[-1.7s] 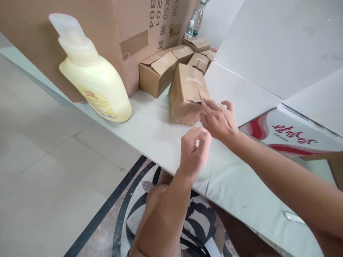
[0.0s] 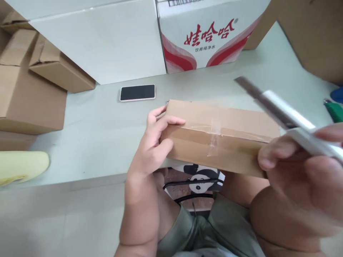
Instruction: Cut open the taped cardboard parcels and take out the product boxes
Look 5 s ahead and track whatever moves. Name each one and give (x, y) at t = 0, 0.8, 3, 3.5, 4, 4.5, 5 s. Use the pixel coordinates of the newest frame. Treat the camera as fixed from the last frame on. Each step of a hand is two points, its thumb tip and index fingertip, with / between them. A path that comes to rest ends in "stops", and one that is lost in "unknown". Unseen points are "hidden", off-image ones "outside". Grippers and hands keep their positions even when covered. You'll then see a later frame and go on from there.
larger brown cardboard parcel: (217, 137) (222, 136) (228, 127) (237, 131) (228, 136) (217, 138) (224, 145)
white utility knife: (287, 118) (286, 143) (260, 96) (260, 96) hidden hidden hidden
light blue product box: hidden hidden hidden hidden (225, 138) (213, 148) (208, 153)
left hand: (171, 136)/(183, 125) (180, 125)/(182, 123) (184, 117)/(172, 107) (184, 129)/(176, 115) (143, 138)/(155, 159) (201, 151)/(186, 143) (171, 147)/(157, 143)
right hand: (318, 158)/(300, 142) (279, 140)/(272, 146) unknown

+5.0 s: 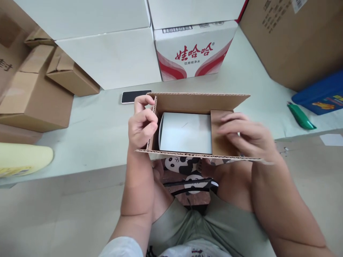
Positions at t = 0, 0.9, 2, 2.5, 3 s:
larger brown cardboard parcel: (196, 126) (189, 131) (196, 133) (196, 135) (192, 136)
light blue product box: (185, 133) (178, 139) (179, 130) (184, 124) (186, 123)
left hand: (158, 125)/(150, 129) (150, 124)/(154, 130) (161, 122)/(164, 126) (156, 121)/(159, 125) (165, 122)/(167, 125)

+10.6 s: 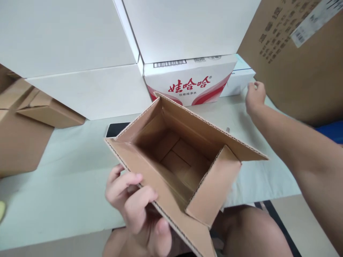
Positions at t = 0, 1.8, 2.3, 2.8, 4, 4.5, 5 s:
larger brown cardboard parcel: (180, 168) (268, 84) (251, 84) (237, 83) stops
narrow brown cardboard parcel: (19, 146) (19, 146) (19, 146) (19, 146) (32, 139) (148, 176) (190, 169)
left hand: (160, 218)/(158, 197) (140, 163)/(146, 159) (145, 162)/(150, 161) (125, 175)/(134, 171) outside (25, 215)/(35, 197) (140, 180)/(145, 162)
right hand: (246, 80)/(246, 81) (302, 93)/(293, 99) unknown

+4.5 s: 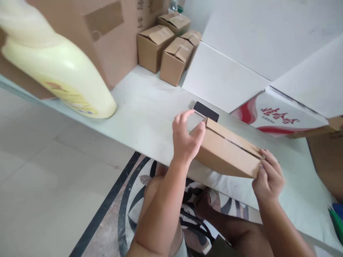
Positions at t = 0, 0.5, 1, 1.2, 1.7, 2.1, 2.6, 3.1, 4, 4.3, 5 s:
white utility knife: (281, 168) (281, 168) (287, 172) (341, 184) outside outside outside (342, 202) (324, 182) (324, 182) hidden
narrow brown cardboard parcel: (228, 150) (227, 165) (223, 168) (235, 171) (247, 177) (245, 177) (240, 173) (237, 174) (231, 180) (243, 182) (258, 176)
white Su-per Meal box: hidden hidden hidden hidden hidden hidden hidden (265, 172) (265, 181) (274, 184) (269, 173)
left hand: (203, 122)/(196, 114) (255, 148)/(247, 140) (259, 161)/(248, 143) (258, 169)/(249, 152) (261, 174)/(260, 160) (260, 175)/(259, 160) (274, 178)/(259, 159) (265, 162)/(248, 149) (264, 157)/(246, 167) (276, 169)/(248, 165) (267, 192)/(251, 171)
right hand: (259, 165)/(250, 159) (268, 178)/(266, 173) (284, 180)/(277, 179) outside/(330, 193) outside outside (335, 217)/outside unknown

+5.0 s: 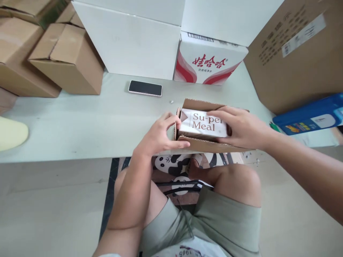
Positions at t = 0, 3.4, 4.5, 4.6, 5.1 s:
narrow brown cardboard parcel: (210, 128) (225, 78) (236, 62) (236, 62) (164, 83)
white Su-per Meal box: (205, 124) (245, 65) hidden hidden hidden
left hand: (191, 142)/(176, 131) (175, 96)/(170, 102) (186, 105)/(186, 108) (184, 104)/(183, 107) (137, 103)/(130, 117)
right hand: (217, 135)/(205, 115) (222, 124)/(221, 93) unknown

